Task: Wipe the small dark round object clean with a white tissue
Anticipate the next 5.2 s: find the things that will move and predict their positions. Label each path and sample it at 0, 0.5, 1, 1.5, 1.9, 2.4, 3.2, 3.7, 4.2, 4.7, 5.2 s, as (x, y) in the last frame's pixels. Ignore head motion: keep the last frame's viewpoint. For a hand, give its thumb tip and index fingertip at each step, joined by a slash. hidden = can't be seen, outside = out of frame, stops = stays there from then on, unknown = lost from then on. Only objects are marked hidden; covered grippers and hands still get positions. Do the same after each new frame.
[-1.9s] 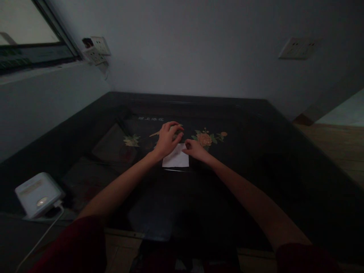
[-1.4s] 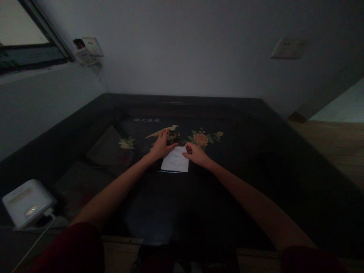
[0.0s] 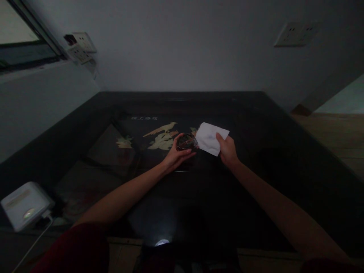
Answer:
white paper tissue: (211, 139) (207, 132) (190, 145) (190, 148) (191, 150) (195, 145) (196, 146) (192, 149) stops
small dark round glass dish: (187, 143) (194, 146) hidden hidden hidden (188, 144) (187, 146) (188, 145) (189, 145) (189, 144) hidden
left hand: (191, 151)/(184, 134) (187, 143)/(190, 137) (181, 139)/(190, 138) (182, 137)/(192, 136) (185, 139)/(195, 140) (192, 153)/(185, 133) (186, 143)/(185, 135) (187, 143)/(192, 138) (188, 144)/(194, 140) (188, 145)/(189, 134) (185, 141)/(186, 134)
right hand: (215, 133)/(214, 132) (212, 136)/(208, 133) (196, 155)/(187, 143) (202, 154)/(189, 149) (200, 156)/(189, 148) (204, 151)/(192, 143) (205, 152)/(195, 145) (202, 156)/(191, 146) (202, 155)/(193, 144) (201, 156)/(190, 149) (200, 154)/(190, 146)

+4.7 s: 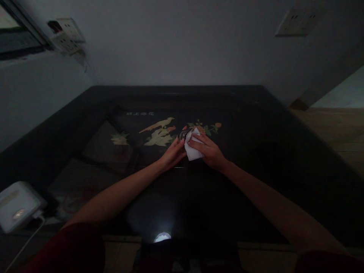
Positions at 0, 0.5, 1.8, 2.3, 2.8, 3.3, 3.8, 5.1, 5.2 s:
left hand: (185, 140)/(186, 129) (183, 136)/(183, 129) (183, 136)/(191, 133) (182, 135)/(190, 135) (182, 134)/(188, 135) (184, 137)/(189, 136) (184, 137)/(187, 134) stops
right hand: (198, 151)/(187, 145) (198, 149)/(187, 141) (198, 151)/(186, 143) (196, 156)/(184, 149) (194, 152)/(184, 145) (193, 153)/(184, 149) (194, 151)/(184, 145) (192, 156)/(181, 146) (192, 155)/(181, 146)

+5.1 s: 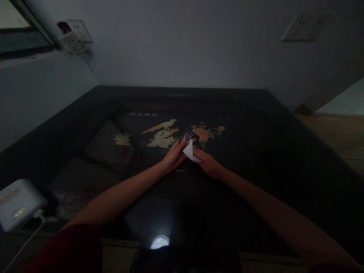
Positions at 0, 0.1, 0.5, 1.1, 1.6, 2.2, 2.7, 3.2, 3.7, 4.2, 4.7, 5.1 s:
white paper tissue: (191, 152) (190, 152) (193, 145) (190, 151) (191, 147) (190, 151) (194, 149) (196, 147) (199, 146) (193, 151) (193, 150) (193, 145)
left hand: (187, 139)/(190, 138) (186, 138)/(189, 138) (183, 136)/(191, 135) (185, 138)/(189, 131) (180, 133)/(192, 133) (187, 140)/(189, 131) (188, 140)/(191, 133) (194, 153)/(192, 135) (195, 149)/(193, 135) (192, 145)/(191, 136) (190, 142)/(191, 137) (187, 141)/(190, 137)
right hand: (195, 159)/(184, 149) (195, 159)/(184, 149) (200, 153)/(190, 146) (194, 160)/(184, 150) (201, 154)/(187, 147) (197, 159)/(186, 151) (199, 153)/(189, 147) (201, 157)/(190, 150) (202, 152)/(192, 146) (199, 159)/(190, 146) (198, 158)/(188, 149) (199, 154)/(190, 147)

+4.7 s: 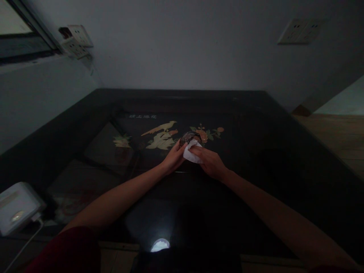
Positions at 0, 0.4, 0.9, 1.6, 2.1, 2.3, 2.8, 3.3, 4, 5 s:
white paper tissue: (192, 152) (192, 147) (193, 153) (193, 150) (193, 151) (192, 152) (194, 148) (192, 151) (193, 149) (196, 146)

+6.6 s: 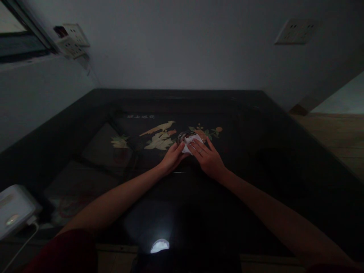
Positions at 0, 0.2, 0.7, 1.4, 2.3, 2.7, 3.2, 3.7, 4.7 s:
white paper tissue: (192, 144) (192, 144) (190, 149) (191, 149) (193, 149) (193, 151) (193, 149) (192, 152) (194, 152)

